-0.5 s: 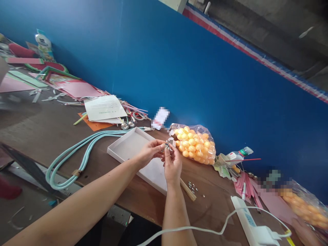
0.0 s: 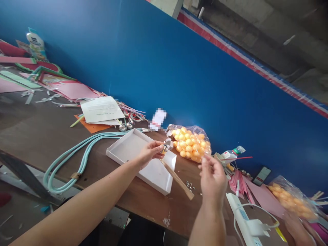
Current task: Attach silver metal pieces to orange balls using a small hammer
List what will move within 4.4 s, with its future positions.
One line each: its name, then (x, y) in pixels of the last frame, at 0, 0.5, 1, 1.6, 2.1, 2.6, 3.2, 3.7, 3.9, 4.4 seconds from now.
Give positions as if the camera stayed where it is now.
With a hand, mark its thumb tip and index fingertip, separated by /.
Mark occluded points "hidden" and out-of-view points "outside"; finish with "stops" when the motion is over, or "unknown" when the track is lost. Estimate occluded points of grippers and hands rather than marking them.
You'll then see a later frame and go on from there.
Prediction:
right hand: (204, 158)/(205, 155) (193, 188)/(193, 189) (200, 185)/(199, 187) (171, 145)/(170, 147) (169, 149)/(167, 149) (169, 149)/(169, 150) (165, 151)/(165, 151) stops

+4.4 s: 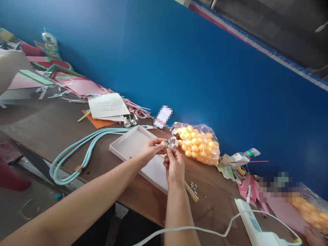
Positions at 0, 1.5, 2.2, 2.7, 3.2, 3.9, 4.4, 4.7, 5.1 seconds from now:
orange ball with silver metal cap: (166, 145) (166, 146) (165, 145) (166, 146) (166, 145) (158, 142) (150, 136) stops
small hammer with wooden handle: (190, 191) hidden hidden hidden hidden (176, 172) (169, 152) (167, 149) (165, 152)
left hand: (168, 143)/(167, 142) (169, 145)/(167, 143) (168, 143)/(168, 143) (169, 145)/(169, 143) (168, 143)/(168, 142) (161, 137)/(159, 138) (152, 131)/(151, 131) (151, 131)/(152, 133) (151, 131)/(150, 134)
right hand: (168, 148)/(168, 149) (166, 148)/(168, 151) (169, 147)/(168, 151) (168, 148)/(169, 153) (169, 147)/(168, 152) (167, 156)/(170, 152) (171, 157)/(169, 153) (167, 152)/(167, 145) (164, 153)/(165, 145)

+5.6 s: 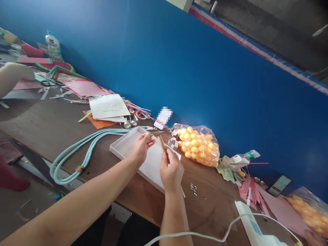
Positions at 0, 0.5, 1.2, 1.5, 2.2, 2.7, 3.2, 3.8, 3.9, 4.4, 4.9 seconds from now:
orange ball with silver metal cap: (151, 138) (150, 137) (151, 138) (151, 138) (150, 137) (149, 135) (166, 149) stops
small hammer with wooden handle: (165, 152) (166, 151) (164, 153) (164, 153) (165, 152) (173, 168) (187, 190) stops
left hand: (151, 132)/(150, 135) (150, 131)/(151, 135) (149, 132)/(150, 136) (149, 133)/(150, 136) (149, 133)/(149, 135) (148, 132)/(148, 132) (168, 145)/(168, 148) stops
right hand: (165, 153)/(166, 146) (166, 153)/(167, 145) (164, 153)/(164, 147) (163, 153)/(163, 147) (165, 153)/(166, 147) (165, 161)/(163, 155) (165, 151)/(169, 144) stops

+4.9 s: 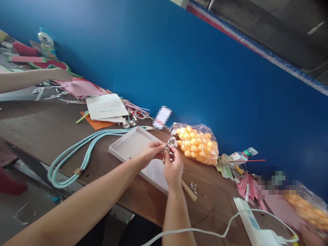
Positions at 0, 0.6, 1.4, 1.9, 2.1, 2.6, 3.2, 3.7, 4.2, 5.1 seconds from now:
orange ball with silver metal cap: (167, 149) (167, 149) (167, 149) (166, 149) (166, 148) (166, 149) (166, 148) (162, 147) stops
right hand: (166, 150)/(168, 145) (164, 151)/(169, 145) (164, 150)/(168, 146) (165, 151)/(170, 144) (165, 152)/(169, 144) (165, 151)/(169, 144) (164, 151)/(169, 144) (183, 153)/(187, 147) (190, 180)/(190, 177) (217, 178)/(217, 178)

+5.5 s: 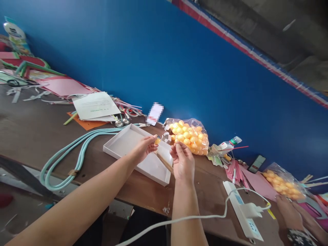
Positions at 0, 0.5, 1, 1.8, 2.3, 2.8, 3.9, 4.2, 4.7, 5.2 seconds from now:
right hand: (178, 144)/(178, 142) (168, 143)/(168, 144) (163, 145)/(164, 144) stops

